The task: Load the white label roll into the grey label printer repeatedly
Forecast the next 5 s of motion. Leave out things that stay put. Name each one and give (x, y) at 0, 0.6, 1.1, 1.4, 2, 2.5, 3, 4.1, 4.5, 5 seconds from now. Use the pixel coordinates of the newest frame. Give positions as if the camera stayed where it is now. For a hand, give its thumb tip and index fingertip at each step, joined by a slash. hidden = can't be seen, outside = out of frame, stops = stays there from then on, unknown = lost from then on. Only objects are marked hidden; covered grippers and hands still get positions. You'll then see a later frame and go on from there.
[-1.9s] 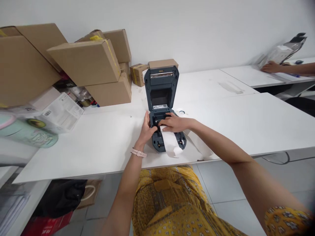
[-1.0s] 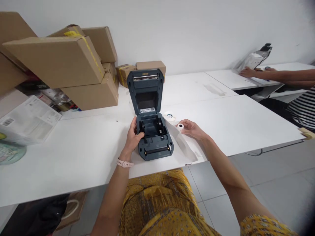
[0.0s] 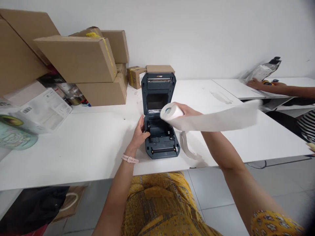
dark grey label printer: (159, 118) (158, 116) (159, 116) (158, 117) (162, 122) (164, 120) (163, 131) stops
large white label roll: (171, 113) (159, 130) stops
left hand: (152, 132)/(143, 115) (152, 133)/(143, 115) (152, 132)/(145, 115) (152, 131)/(145, 115) (175, 153)/(171, 136) (177, 164)/(171, 137) (178, 193)/(186, 184) (164, 167)/(163, 176) (166, 167)/(164, 174) (151, 163)/(153, 178)
right hand: (172, 119)/(167, 110) (157, 139)/(153, 128) (155, 107)/(153, 106) (171, 69)/(163, 67) (180, 116)/(170, 104) (182, 121)/(171, 109) (178, 152)/(170, 138) (182, 152)/(167, 144) (181, 149)/(168, 143) (160, 146)/(162, 143)

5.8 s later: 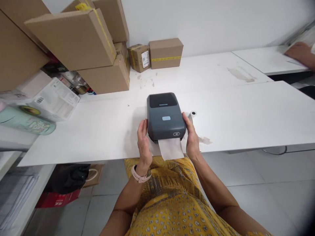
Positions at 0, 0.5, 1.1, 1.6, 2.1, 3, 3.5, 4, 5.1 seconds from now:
dark grey label printer: (165, 116) (161, 104) (161, 101) stops
large white label roll: (161, 114) (161, 114) (161, 113) (166, 106) (183, 95) (180, 99) stops
small white paper roll: (192, 116) (192, 116) (192, 116) (192, 116) (195, 112) (200, 106) (163, 117) stops
left hand: (144, 138)/(142, 121) (152, 112)/(146, 98) (156, 117)/(147, 100) (156, 116)/(144, 99) (156, 116)/(145, 99) (157, 116)/(147, 98) stops
right hand: (191, 134)/(184, 115) (177, 59)/(176, 42) (158, 118)/(155, 107) (172, 115)/(158, 96) (181, 100)/(179, 89) (209, 105)/(193, 103) (163, 118)/(159, 116) (160, 121)/(159, 120) (161, 141)/(158, 130)

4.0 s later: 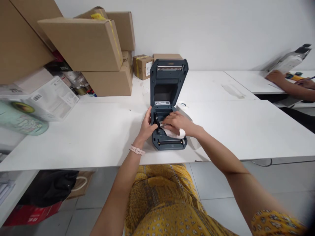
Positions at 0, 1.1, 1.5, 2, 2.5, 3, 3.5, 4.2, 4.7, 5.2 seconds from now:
dark grey label printer: (167, 108) (166, 107) (166, 108) (166, 107) (169, 110) (170, 126) stops
left hand: (161, 123)/(152, 105) (162, 122)/(153, 105) (162, 122)/(154, 106) (162, 122)/(154, 107) (180, 165)/(181, 154) (172, 165)/(179, 161) (162, 141)/(151, 127) (169, 152)/(174, 161) (178, 151)/(180, 159) (161, 150)/(165, 162)
right hand: (164, 127)/(162, 126) (165, 147)/(162, 136) (165, 150)/(162, 137) (186, 118)/(179, 104) (211, 65)/(180, 71) (180, 130)/(170, 124) (177, 133)/(188, 115) (183, 135)/(172, 128) (182, 135)/(172, 129) (170, 140)/(168, 133)

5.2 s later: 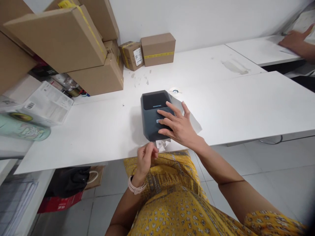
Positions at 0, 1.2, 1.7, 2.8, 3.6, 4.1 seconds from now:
dark grey label printer: (157, 115) (155, 100) stops
large white label roll: (175, 94) (175, 94) (175, 94) (175, 94) (178, 85) (157, 112)
small white paper roll: (157, 116) (157, 116) (157, 115) (183, 106) stops
left hand: (152, 142)/(158, 152) (152, 115)/(143, 101) (150, 116)/(141, 100) stops
right hand: (158, 131)/(158, 124) (158, 57)/(163, 25) (158, 114)/(152, 115) (187, 106)/(185, 97) (177, 93)/(172, 85) (150, 122)/(150, 111)

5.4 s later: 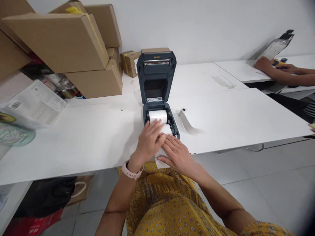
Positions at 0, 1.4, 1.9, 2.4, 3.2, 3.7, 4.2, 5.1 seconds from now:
dark grey label printer: (158, 105) (161, 121) (161, 121) (161, 122) (158, 123) (160, 123) (160, 123) (159, 106)
left hand: (164, 134)/(166, 123) (158, 130)/(142, 114) (157, 130)/(145, 117) (167, 156)/(164, 161) (140, 144)/(143, 145) (143, 142)/(142, 136) (147, 144)/(143, 131) (148, 107)/(141, 96)
right hand: (157, 158)/(153, 142) (175, 128)/(179, 110) (176, 131)/(179, 113) (176, 131)/(169, 119) (169, 132)/(162, 128) (161, 130)/(161, 131) (174, 137)/(165, 130) (175, 64)/(169, 53)

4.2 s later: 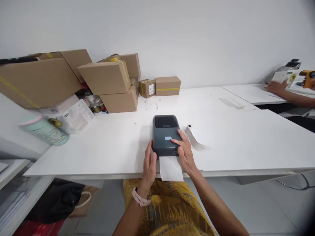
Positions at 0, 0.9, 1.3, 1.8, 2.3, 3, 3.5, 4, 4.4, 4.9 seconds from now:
dark grey label printer: (166, 134) (166, 120) (166, 121) (167, 119) (166, 122) (166, 121) stops
large white label roll: hidden (166, 130) (166, 130) (166, 131) (187, 108) (179, 116) stops
small white paper roll: (188, 128) (188, 128) (188, 128) (188, 128) (188, 128) (188, 128) (210, 115) (167, 135) stops
left hand: (154, 152)/(151, 140) (157, 121)/(152, 112) (159, 133)/(154, 118) (159, 134)/(150, 117) (159, 133)/(151, 117) (159, 133)/(151, 117) (160, 132)/(149, 117) (160, 133)/(150, 117) (161, 132)/(152, 118) (161, 134)/(154, 117)
right hand: (178, 147)/(170, 140) (178, 91)/(174, 83) (170, 95)/(168, 89) (164, 137)/(157, 125) (186, 112)/(185, 99) (193, 121)/(189, 118) (212, 115)/(198, 108) (166, 135)/(159, 133) (168, 147)/(160, 131) (168, 148)/(160, 127)

